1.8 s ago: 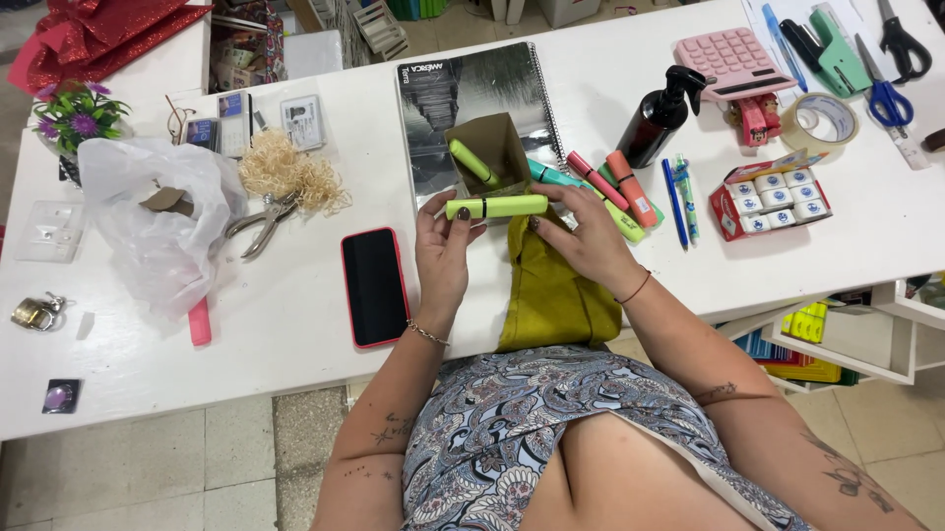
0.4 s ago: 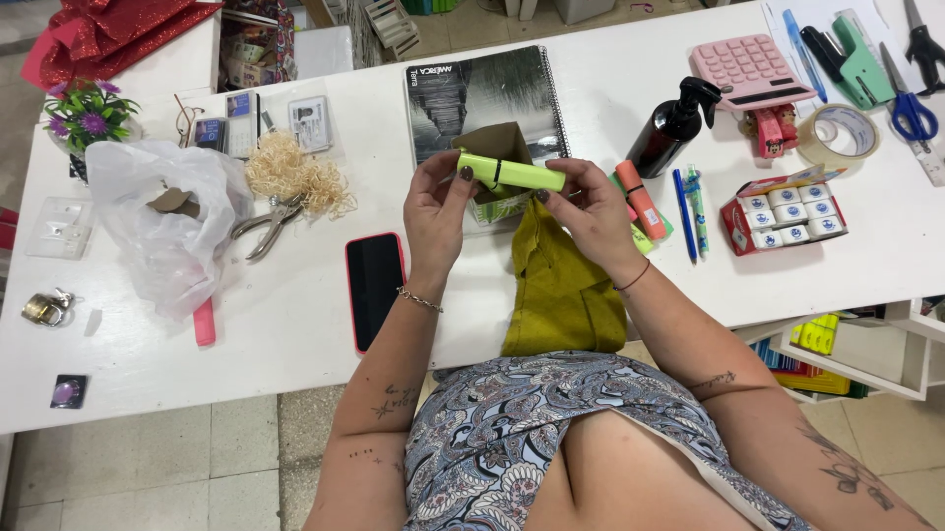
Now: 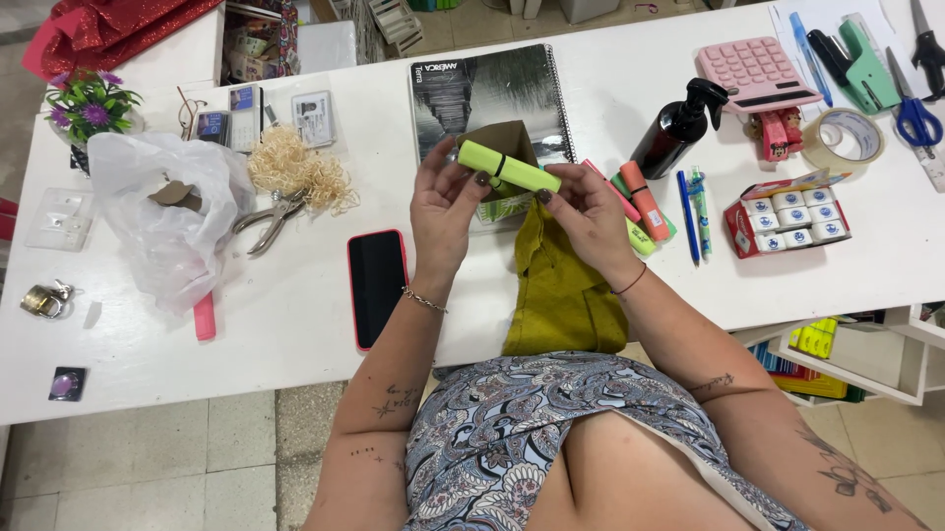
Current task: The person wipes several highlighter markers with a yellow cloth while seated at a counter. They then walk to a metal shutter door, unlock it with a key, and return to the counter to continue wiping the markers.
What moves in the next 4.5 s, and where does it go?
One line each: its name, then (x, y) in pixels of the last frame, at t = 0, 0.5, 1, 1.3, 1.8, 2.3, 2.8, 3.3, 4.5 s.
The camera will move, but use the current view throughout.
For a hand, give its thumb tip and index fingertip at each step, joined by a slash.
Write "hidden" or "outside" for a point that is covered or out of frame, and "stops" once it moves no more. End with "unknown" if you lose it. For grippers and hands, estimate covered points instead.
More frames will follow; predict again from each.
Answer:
yellow highlighter: (509, 168) (481, 157) (485, 167) (495, 163) (497, 160) (506, 166) (499, 170) stops
yellow highlighter: (638, 237) (638, 237) (638, 237) (638, 237) (638, 237) (638, 237) (624, 223) (556, 240) (557, 290)
yellow cloth: (563, 292) (563, 292) (563, 292) (563, 292) (563, 292) (563, 292) (572, 294) (556, 317) (574, 295)
left hand: (485, 176)/(456, 141) (481, 172)/(476, 144) (473, 175)/(487, 147) (488, 165)/(488, 125) (492, 147)/(486, 117) (501, 155)/(502, 135) (552, 235)/(558, 221) (565, 253)/(561, 232) (546, 271)/(564, 258)
right hand: (538, 196)/(543, 167) (541, 195)/(537, 177) (539, 194)/(538, 179) (538, 196)/(538, 181) (537, 208)/(534, 191) (542, 225)/(541, 213) (619, 232)/(629, 218) (562, 261)/(569, 234) (590, 254)/(594, 219)

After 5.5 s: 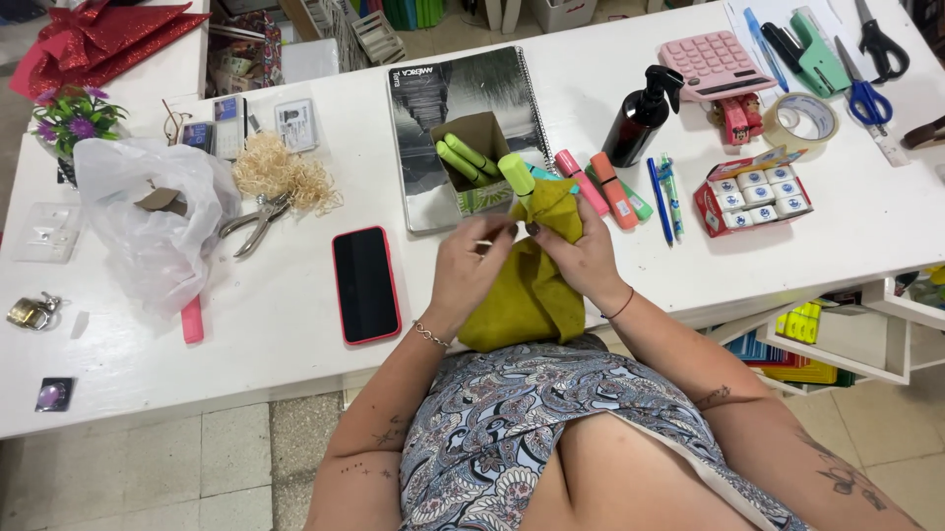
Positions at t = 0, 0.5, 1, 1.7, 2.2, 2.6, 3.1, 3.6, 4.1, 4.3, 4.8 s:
yellow highlighter: (526, 187) (470, 204) (478, 218) (521, 245) (539, 238) (537, 238) (489, 228) (495, 226) (497, 222) (494, 221) (501, 237)
left hand: (510, 231)/(511, 221) (466, 204)/(477, 180) (474, 209)/(491, 195) (526, 235)/(532, 259) (534, 243)/(526, 225) (533, 241)/(543, 218) (503, 222)/(501, 202) (505, 226)/(508, 204) (505, 223)/(507, 202) (502, 219)/(503, 199) (504, 228)/(512, 208)
right hand: (530, 232)/(547, 202) (514, 262)/(519, 244) (533, 240)/(537, 221) (541, 241)/(541, 211) (552, 213)/(559, 192) (551, 211)/(545, 205) (556, 235)/(562, 211) (517, 262)/(546, 221) (534, 250)/(541, 227) (529, 254)/(532, 234) (545, 252)/(546, 231)

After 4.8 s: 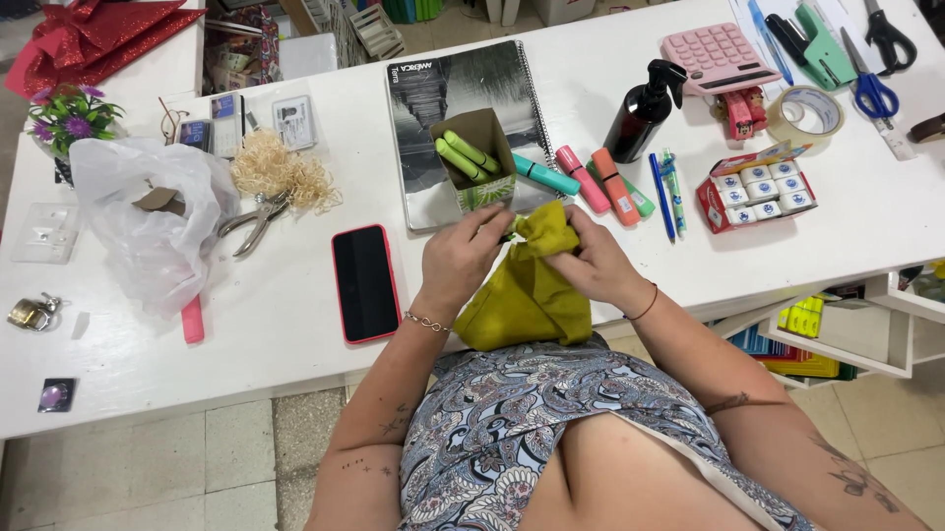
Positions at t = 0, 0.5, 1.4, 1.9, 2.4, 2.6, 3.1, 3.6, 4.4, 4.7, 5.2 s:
yellow highlighter: (499, 239) (488, 263) (488, 253) (490, 245) (505, 248) (501, 245) (489, 224) (477, 202) (502, 133) (494, 115) (496, 108)
yellow cloth: (529, 283) (523, 281) (526, 268) (526, 277) (526, 277) (526, 277) (526, 248) (527, 285) (525, 274) stops
left hand: (502, 230)/(511, 209) (500, 222)/(501, 223) (511, 215)/(500, 200) (529, 253)/(508, 215) (527, 264)/(511, 205) (523, 254)/(509, 212) (511, 224)/(501, 199) (455, 202)/(440, 184) (455, 156)/(441, 128) (455, 150)/(459, 128) (466, 156)/(459, 117)
right hand: (544, 254)/(545, 232) (520, 245)/(526, 231) (528, 231)/(527, 196) (532, 227)/(535, 196) (519, 242)/(523, 233) (520, 236)/(512, 222) (525, 253)/(537, 191) (535, 259)/(549, 215) (508, 127)/(503, 99) (489, 118)/(489, 90) (493, 112)/(494, 90)

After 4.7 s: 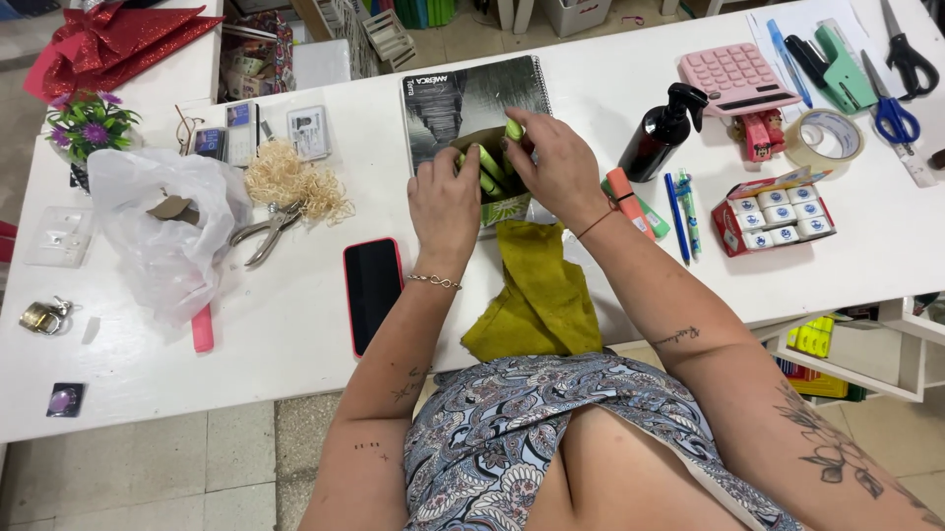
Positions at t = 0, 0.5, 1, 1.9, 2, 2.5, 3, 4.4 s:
yellow highlighter: (514, 137) (515, 130) (510, 133) (493, 151) (493, 151) (493, 151) (493, 151) hidden
bunch of keys with pink-red tags: (760, 134) (760, 134) (760, 134) (760, 134) (760, 134) (760, 134) (751, 119) outside
left hand: (471, 168)/(476, 146) (482, 174)/(477, 136) (499, 172)/(493, 147) (507, 167)/(506, 138) (540, 188)/(541, 160) (675, 252)/(674, 232) (715, 221)/(713, 188) outside
right hand: (509, 140)/(510, 112) (512, 133)/(514, 112) (512, 142)/(508, 117) (525, 192)/(522, 174) (557, 207)/(556, 190) (754, 163)/(761, 154) (737, 143)/(729, 140) outside

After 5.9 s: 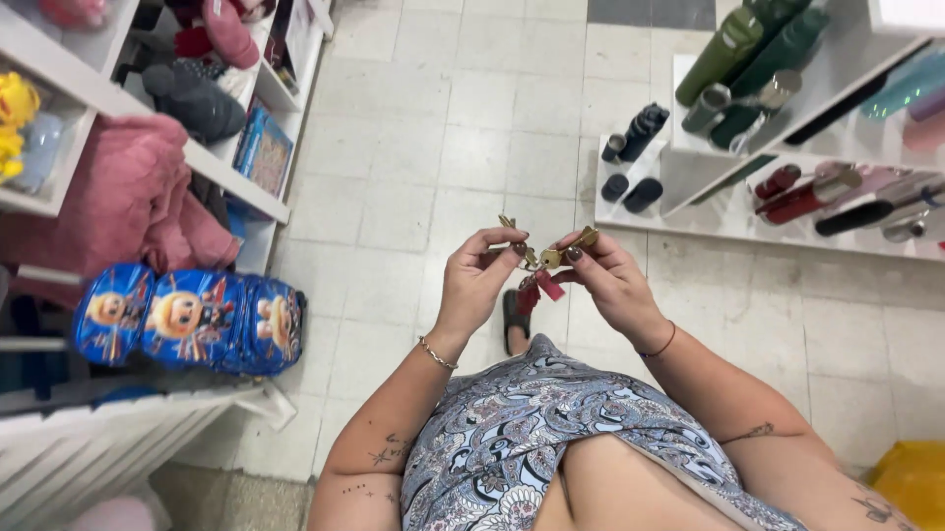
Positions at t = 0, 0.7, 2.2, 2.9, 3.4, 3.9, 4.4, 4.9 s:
bunch of keys with pink-red tags: (539, 264) outside outside outside outside outside outside outside
left hand: (519, 251)/(519, 236) outside outside outside outside outside outside outside
right hand: (574, 249)/(559, 243) outside outside outside outside outside outside outside

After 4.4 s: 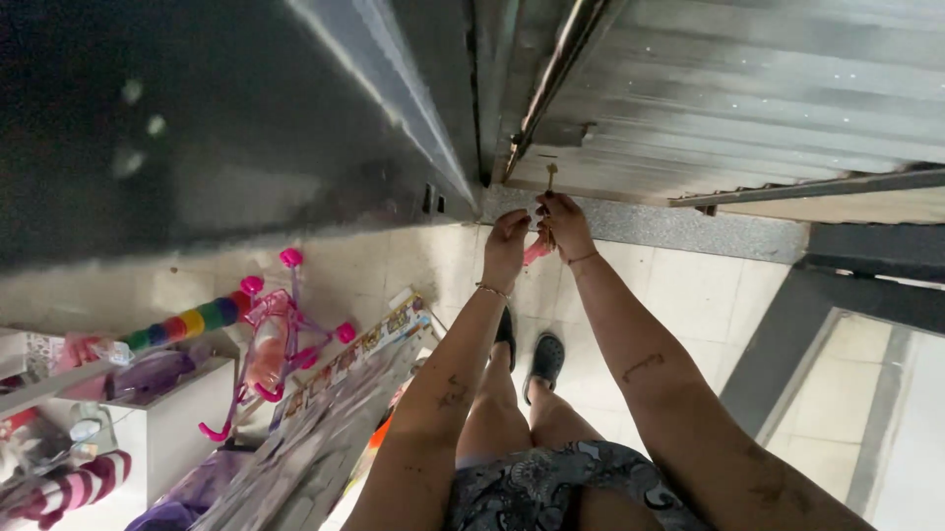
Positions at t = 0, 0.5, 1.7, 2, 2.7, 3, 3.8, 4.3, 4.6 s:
bunch of keys with pink-red tags: (545, 226) (537, 206) (517, 179) (524, 175) (523, 175) (539, 149) hidden hidden hidden
left hand: (528, 220)/(525, 211) (531, 217)/(529, 209) (508, 226)/(502, 216) (506, 229)/(498, 220) (492, 249)/(490, 234) (476, 283)/(475, 273) outside outside outside
right hand: (550, 194)/(541, 197) (540, 174)/(532, 182) (533, 163)/(526, 176) (534, 162)/(526, 173) (545, 158)/(535, 159) (515, 209)/(508, 201) outside outside outside

